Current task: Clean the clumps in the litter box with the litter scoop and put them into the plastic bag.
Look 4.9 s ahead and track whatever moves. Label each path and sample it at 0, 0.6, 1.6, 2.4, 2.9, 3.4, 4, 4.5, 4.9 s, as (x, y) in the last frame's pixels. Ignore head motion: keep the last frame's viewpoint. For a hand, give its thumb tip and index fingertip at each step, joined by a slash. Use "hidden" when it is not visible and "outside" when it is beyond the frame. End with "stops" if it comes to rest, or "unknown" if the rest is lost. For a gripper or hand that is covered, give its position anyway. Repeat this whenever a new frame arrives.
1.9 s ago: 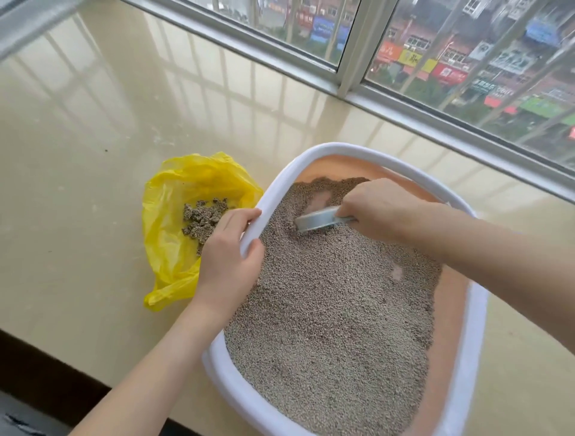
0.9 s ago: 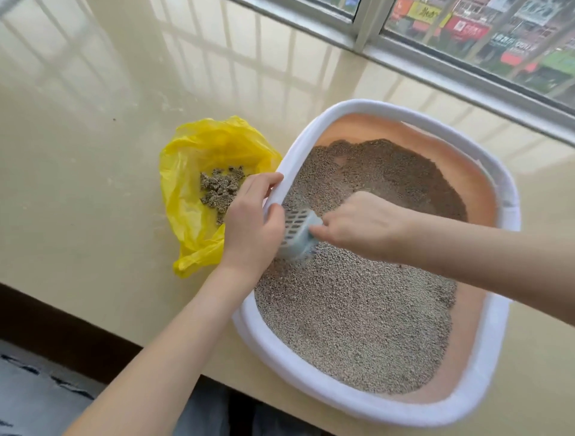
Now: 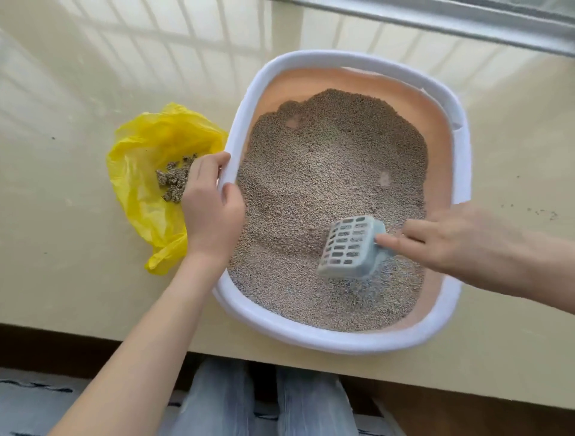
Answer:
light blue litter scoop: (356, 247) (349, 256) (374, 235) (391, 169) (378, 167) (294, 207) (261, 185) (309, 109) (361, 169)
left hand: (222, 184)/(226, 156) (222, 183)/(225, 158) (223, 183)/(225, 158) (221, 182)/(225, 157) (221, 182)/(225, 157) (220, 182)/(225, 156) (220, 181)/(225, 154) (221, 182)/(226, 155) (240, 220)/(245, 184)
right hand: (431, 236)/(393, 234) (418, 285)/(388, 266) (402, 233)/(423, 247) (410, 157)/(426, 154) (396, 152)/(417, 148) (313, 190)/(325, 185) (284, 169)/(299, 170) (343, 109)/(361, 118) (394, 235)/(390, 218)

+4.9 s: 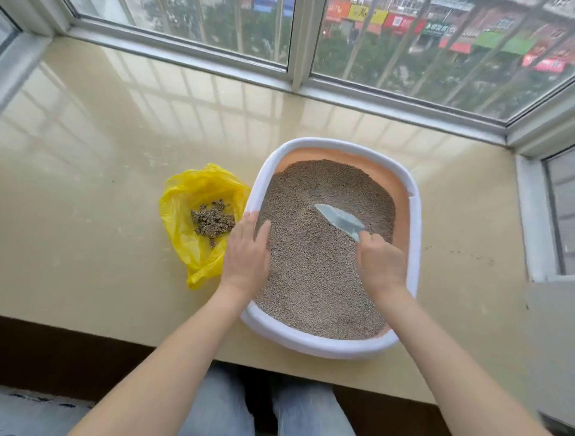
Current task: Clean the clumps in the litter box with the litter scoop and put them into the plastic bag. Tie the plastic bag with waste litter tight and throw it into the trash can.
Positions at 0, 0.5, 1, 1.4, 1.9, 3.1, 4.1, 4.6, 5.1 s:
light blue litter scoop: (344, 222) (355, 289) (364, 292) (359, 288) (356, 288) (366, 292) stops
yellow plastic bag: (203, 221) (203, 221) (203, 221) (203, 221) (203, 221) (189, 211) (175, 168) (413, 173) (519, 249)
left hand: (259, 251)/(264, 226) (261, 331)/(260, 327) (266, 318)/(264, 317) (265, 315)/(265, 313) (262, 317)/(263, 312) (188, 262)/(179, 256) (82, 160)/(93, 153) (271, 156)/(272, 174) outside
right hand: (368, 268)/(365, 256) (377, 310)/(376, 300) (398, 306)/(387, 295) (396, 297)/(383, 284) (382, 301)/(374, 282) (220, 244)/(207, 226) (246, 48)/(198, 17) unknown

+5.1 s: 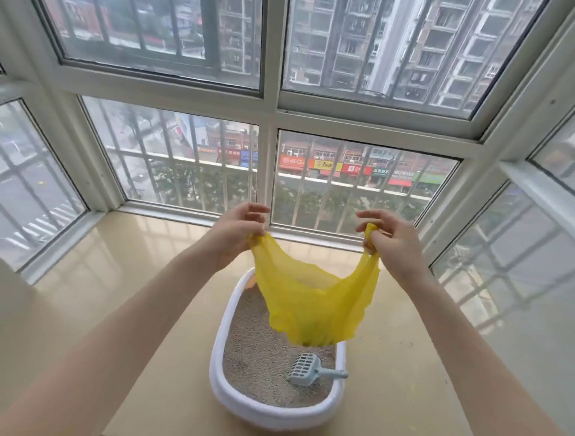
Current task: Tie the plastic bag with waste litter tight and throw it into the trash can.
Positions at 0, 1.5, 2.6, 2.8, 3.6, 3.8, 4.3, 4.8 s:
yellow plastic bag: (313, 301) (270, 250) (288, 277) (288, 268) (255, 292) (270, 269) (267, 289) (266, 276)
left hand: (259, 238)/(270, 217) (255, 206)/(254, 205) (273, 220)/(278, 229) (278, 216)/(290, 216) (270, 224)/(272, 222) (255, 230)/(262, 245) (269, 260)/(264, 257) (257, 258)/(272, 243)
right hand: (375, 237)/(356, 223) (281, 238)/(277, 240) (314, 226)/(307, 227) (343, 227)/(331, 236) (265, 250)/(260, 250) (270, 235)/(270, 234) (282, 257)/(279, 252) (273, 247)/(258, 222)

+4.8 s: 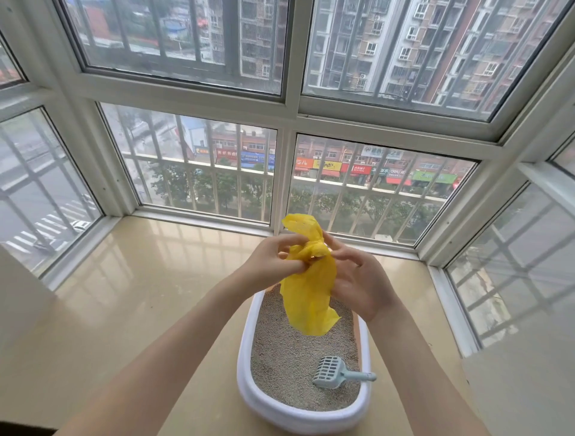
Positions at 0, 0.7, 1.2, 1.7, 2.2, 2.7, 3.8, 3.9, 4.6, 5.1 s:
yellow plastic bag: (309, 283) (307, 278) (295, 286) (302, 276) (311, 269) (302, 271) (325, 269) (331, 272) (350, 272) (407, 294)
left hand: (305, 266)/(318, 251) (304, 258)/(317, 247) (312, 231)/(315, 243) (299, 221)/(310, 227) (303, 206)/(315, 219) (252, 214)/(253, 229) (340, 283)/(337, 266) (338, 273)/(336, 272) (356, 282)/(352, 268) (407, 289)/(413, 294)
right hand: (323, 256)/(306, 230) (326, 239)/(318, 237) (317, 251)/(316, 246) (334, 230)/(327, 233) (355, 216)/(348, 224) (380, 239)/(383, 252) (331, 208)/(317, 224) (335, 208)/(326, 227) (370, 212)/(366, 225) (402, 269)/(394, 264)

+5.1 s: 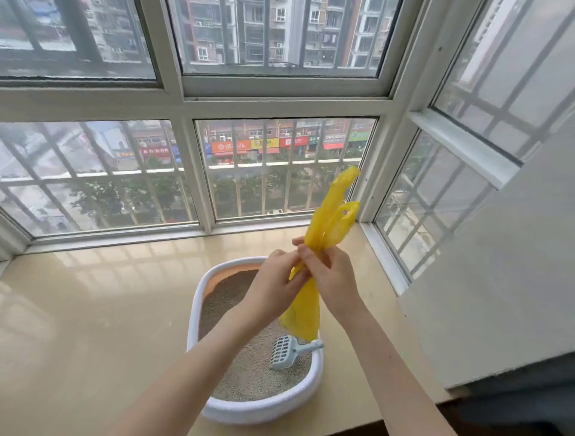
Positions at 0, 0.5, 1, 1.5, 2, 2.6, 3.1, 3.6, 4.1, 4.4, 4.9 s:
yellow plastic bag: (311, 270) (405, 326) outside outside outside hidden hidden hidden hidden hidden hidden
left hand: (311, 264)/(315, 269) (360, 289)/(362, 287) (549, 381)/(554, 385) outside outside unknown
right hand: (301, 247)/(294, 244) (430, 305)/(407, 302) outside outside outside unknown

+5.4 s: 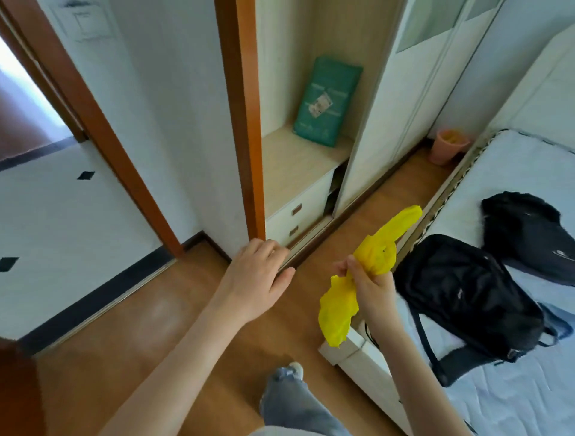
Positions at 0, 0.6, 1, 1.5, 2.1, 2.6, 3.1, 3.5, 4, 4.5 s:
yellow plastic bag: (355, 279) (429, 174) (450, 125) (481, 96) (510, 67) (518, 41) (524, 43) (518, 47) (492, 74) (467, 110)
left hand: (293, 266)/(287, 255) (390, 152)/(386, 154) (424, 107)/(424, 108) (460, 84)/(457, 90) (484, 61)/(483, 62) (496, 37)/(497, 38) (506, 38)/(505, 40) (511, 52)/(508, 51) (482, 76)/(485, 78) (460, 109)/(462, 109)
right hand: (350, 256)/(336, 265) (433, 158)/(420, 160) (457, 118)/(447, 116) (487, 89)/(479, 88) (514, 62)/(508, 59) (523, 36)/(516, 36) (526, 39)/(521, 39) (519, 44)/(517, 42) (496, 69)/(495, 69) (469, 108)/(469, 110)

